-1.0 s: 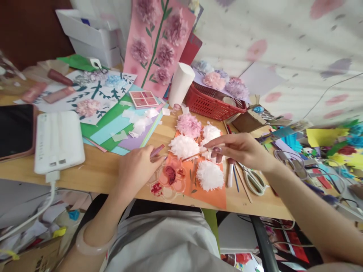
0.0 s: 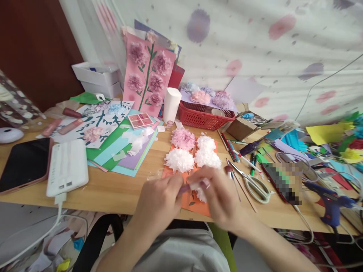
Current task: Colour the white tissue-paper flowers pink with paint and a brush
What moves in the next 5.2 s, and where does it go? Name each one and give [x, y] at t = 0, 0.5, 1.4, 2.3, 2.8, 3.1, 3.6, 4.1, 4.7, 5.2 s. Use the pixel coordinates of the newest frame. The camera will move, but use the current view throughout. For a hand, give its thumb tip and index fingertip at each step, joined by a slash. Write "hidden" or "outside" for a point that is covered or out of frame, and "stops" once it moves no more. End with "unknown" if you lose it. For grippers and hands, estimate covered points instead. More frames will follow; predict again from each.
pink lip gloss tube: [183, 190] [177, 188] [154, 168] [156, 169] [156, 168] [156, 168] [155, 168] [155, 168] [155, 168] [152, 166]
lip gloss applicator wand with pale handle: [197, 185] [203, 170] [201, 193] [195, 197] [191, 193] [197, 198] [198, 196] [196, 193] [188, 191] [187, 170]
left hand: [169, 184]/[174, 194] [162, 190]/[169, 193] [158, 172]/[153, 171] [159, 173]/[151, 176] [159, 173]/[150, 176] [159, 173]/[150, 176] [159, 173]/[150, 175] [158, 173]/[151, 174] [158, 173]/[151, 176] [157, 171]/[152, 171]
right hand: [212, 176]/[198, 178] [201, 170]/[192, 167] [206, 189]/[209, 198] [195, 191]/[204, 206] [196, 184]/[208, 199] [196, 200]/[196, 201] [193, 195]/[197, 203] [193, 189]/[199, 203] [190, 180]/[205, 197] [188, 159]/[203, 173]

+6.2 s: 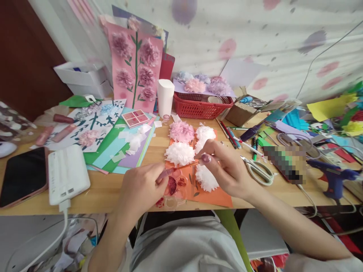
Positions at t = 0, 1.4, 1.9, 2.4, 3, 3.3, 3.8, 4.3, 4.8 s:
pink lip gloss tube: [164, 175] [147, 167] [151, 168] stops
lip gloss applicator wand with pale handle: [197, 161] [204, 171] [198, 170] [190, 171] [196, 174] [196, 175] [195, 178] [188, 179] [202, 180]
left hand: [162, 171]/[159, 183] [153, 169]/[147, 167] [157, 172]/[152, 169] [157, 169]/[154, 169] [156, 168]/[155, 169] [156, 168]/[155, 168] [156, 168]/[154, 169] [155, 168]/[154, 168] [157, 168]/[153, 171]
right hand: [198, 159]/[196, 165] [212, 165]/[213, 173] [197, 163]/[203, 171] [190, 163]/[195, 169] [195, 172]/[194, 170] [199, 175]/[201, 179] [201, 178]/[201, 185] [198, 193]/[198, 197] [205, 181]/[202, 183]

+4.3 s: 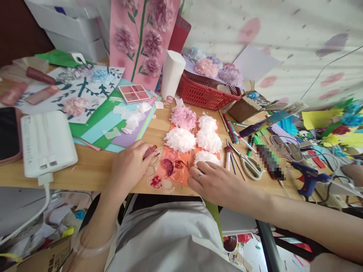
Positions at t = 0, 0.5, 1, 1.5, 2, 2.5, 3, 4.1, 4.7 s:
pink lip gloss tube: [150, 151] [149, 152] [157, 162] [164, 172] [170, 173] [159, 173] [147, 150] stops
lip gloss applicator wand with pale handle: [187, 166] [207, 169] [210, 160] [216, 152] [210, 153] [211, 166] [209, 171] [198, 170] [198, 172]
left hand: [154, 151]/[151, 151] [156, 151]/[150, 154] [156, 157]/[152, 167] [163, 168]/[163, 180] [165, 172]/[168, 182] [154, 169]/[154, 180] [159, 152]/[150, 151] [159, 152]/[153, 154] [157, 153]/[153, 156]
right hand: [196, 180]/[195, 184] [210, 170]/[207, 171] [217, 158]/[215, 165] [199, 155]/[195, 153] [199, 156]/[194, 149] [220, 153]/[216, 150] [211, 166]/[214, 176] [200, 168]/[205, 175] [201, 173]/[202, 178]

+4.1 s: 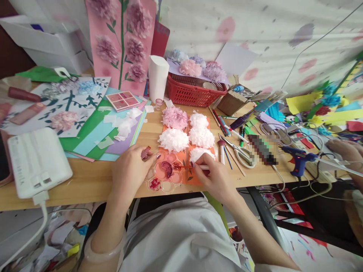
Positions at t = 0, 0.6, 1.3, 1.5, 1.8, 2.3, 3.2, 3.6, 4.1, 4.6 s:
pink lip gloss tube: [145, 153] [145, 153] [141, 156] [142, 157] [143, 157] [143, 157] [143, 157] [144, 159] [152, 169] [153, 175]
lip gloss applicator wand with pale handle: [194, 167] [194, 169] [197, 166] [199, 169] [196, 167] [196, 168] [186, 163] [206, 162] [197, 169] [196, 168]
left hand: [154, 155]/[149, 158] [153, 156]/[148, 160] [150, 156]/[145, 160] [150, 157]/[145, 160] [151, 157]/[145, 160] [151, 157]/[146, 160] [151, 156]/[145, 160] [155, 155]/[145, 165] [147, 165]/[147, 174] [150, 169]/[149, 179]
right hand: [195, 165]/[201, 170] [196, 169]/[198, 173] [200, 163]/[202, 170] [198, 165]/[199, 170] [196, 167]/[196, 170] [196, 169]/[197, 173] [202, 170]/[193, 176] [203, 157]/[207, 165] [197, 160]/[200, 171] [195, 159]/[198, 164]

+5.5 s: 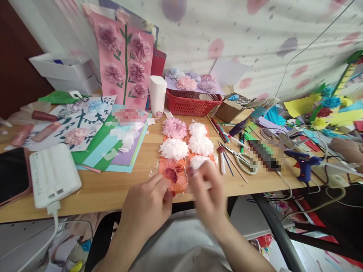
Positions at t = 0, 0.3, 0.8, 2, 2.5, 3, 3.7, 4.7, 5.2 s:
pink lip gloss tube: [167, 194] [157, 182] [144, 166] [153, 170] stops
lip gloss applicator wand with pale handle: [197, 186] [178, 191] [205, 176] [187, 170] [194, 169] [202, 175] [187, 172] [182, 161] [196, 155]
left hand: [162, 189]/[166, 197] [163, 190]/[166, 197] [149, 164]/[145, 166] [155, 168]/[151, 175] stops
right hand: [184, 172]/[194, 188] [179, 174]/[190, 191] [206, 171]/[210, 179] [193, 172]/[192, 176] [199, 167]/[207, 173] [203, 176]/[204, 179] [209, 179]/[195, 185] [184, 166]/[182, 166] [192, 152]/[201, 152]

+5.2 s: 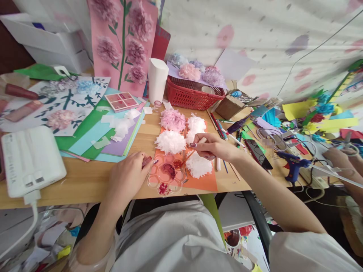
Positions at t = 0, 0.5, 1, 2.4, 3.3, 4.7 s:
pink lip gloss tube: [146, 161] [146, 160] [146, 161] [173, 178] hidden hidden
lip gloss applicator wand with pale handle: [194, 150] [197, 158] [203, 152] [196, 178] [188, 194] hidden
left hand: [151, 160]/[145, 167] [150, 160]/[144, 166] [150, 160]/[143, 165] [167, 174]/[168, 182] [175, 184]/[173, 187] unknown
right hand: [190, 147]/[199, 147] [191, 160]/[197, 160] [199, 153]/[205, 154] [197, 182]/[193, 181] [200, 192]/[194, 197] [227, 160]/[228, 169]

